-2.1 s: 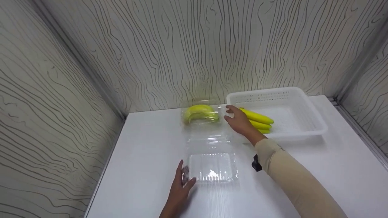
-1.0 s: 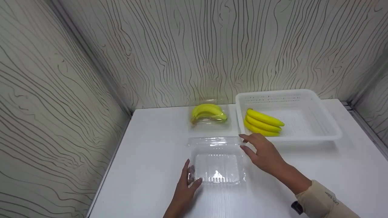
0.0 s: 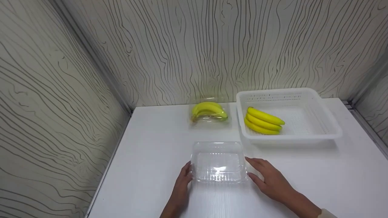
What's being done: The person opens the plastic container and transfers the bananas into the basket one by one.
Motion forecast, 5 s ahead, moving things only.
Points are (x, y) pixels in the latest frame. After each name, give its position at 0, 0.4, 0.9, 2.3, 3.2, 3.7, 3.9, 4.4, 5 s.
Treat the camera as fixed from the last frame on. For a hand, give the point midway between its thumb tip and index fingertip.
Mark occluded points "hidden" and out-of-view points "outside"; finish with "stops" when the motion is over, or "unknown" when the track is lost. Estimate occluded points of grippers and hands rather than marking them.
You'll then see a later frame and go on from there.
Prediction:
clear plastic clamshell container: (218, 162) (219, 162) (222, 160) (223, 161) (222, 161) (220, 160) (220, 160) (201, 158) (161, 143)
left hand: (196, 172) (199, 173) (201, 174) (203, 178) (203, 177) (197, 168) (200, 162) (186, 163) (147, 153)
right hand: (251, 171) (253, 170) (252, 171) (255, 176) (252, 173) (252, 162) (246, 161) (234, 165) (248, 165)

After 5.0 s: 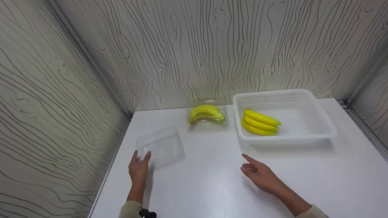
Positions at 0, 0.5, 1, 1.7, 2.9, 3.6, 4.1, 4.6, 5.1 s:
clear plastic clamshell container: (160, 147) (151, 135) (155, 131) stops
clear plastic clamshell container: (207, 114) (207, 114) (207, 114) (207, 114) (207, 115) (208, 125) (210, 140) (209, 153) (217, 170)
bunch of yellow bananas: (207, 111) (207, 111) (207, 111) (207, 111) (207, 112) (208, 121) (210, 136) (210, 149) (218, 163)
left hand: (146, 156) (138, 143) (140, 140) (165, 144) (194, 121) (193, 130) (194, 146) (193, 161) (200, 174)
right hand: (245, 166) (255, 165) (256, 164) (263, 164) (272, 163) (266, 166) (258, 170) (252, 169) (244, 169)

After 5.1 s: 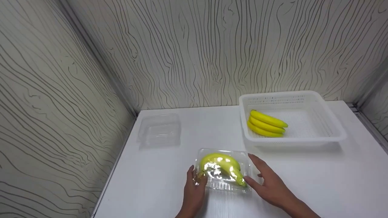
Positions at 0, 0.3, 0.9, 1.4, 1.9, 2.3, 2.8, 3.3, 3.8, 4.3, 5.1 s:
left hand: (204, 174) (208, 175) (209, 178) stops
right hand: (249, 170) (246, 172) (245, 172) (238, 175) (236, 178) (236, 177) (236, 180) stops

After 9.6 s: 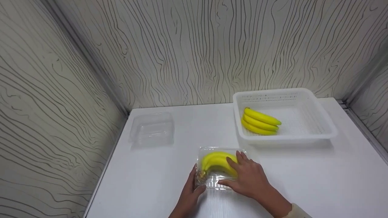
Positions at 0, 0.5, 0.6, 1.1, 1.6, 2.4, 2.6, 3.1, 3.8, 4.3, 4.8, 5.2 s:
clear plastic clamshell container: (222, 168) (223, 168) (223, 168) (223, 168) (223, 169) (224, 169) (223, 169) (223, 168) (223, 167) (225, 166) (225, 164) (228, 161)
bunch of yellow bananas: (222, 160) (222, 161) (222, 161) (222, 161) (222, 162) (224, 162) (223, 162) (223, 161) (224, 163) (225, 164) (225, 163) (227, 167)
right hand: (227, 175) (227, 173) (228, 171) (228, 173) (230, 178) (239, 180) (238, 177) (239, 174) (241, 167) (241, 159) (245, 143) (247, 136)

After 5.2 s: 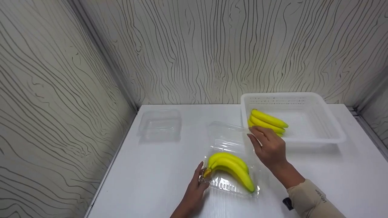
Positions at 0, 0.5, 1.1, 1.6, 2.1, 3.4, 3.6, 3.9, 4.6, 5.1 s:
right hand: (253, 136) (257, 133) (259, 135) (248, 150) (237, 166) (232, 172) stops

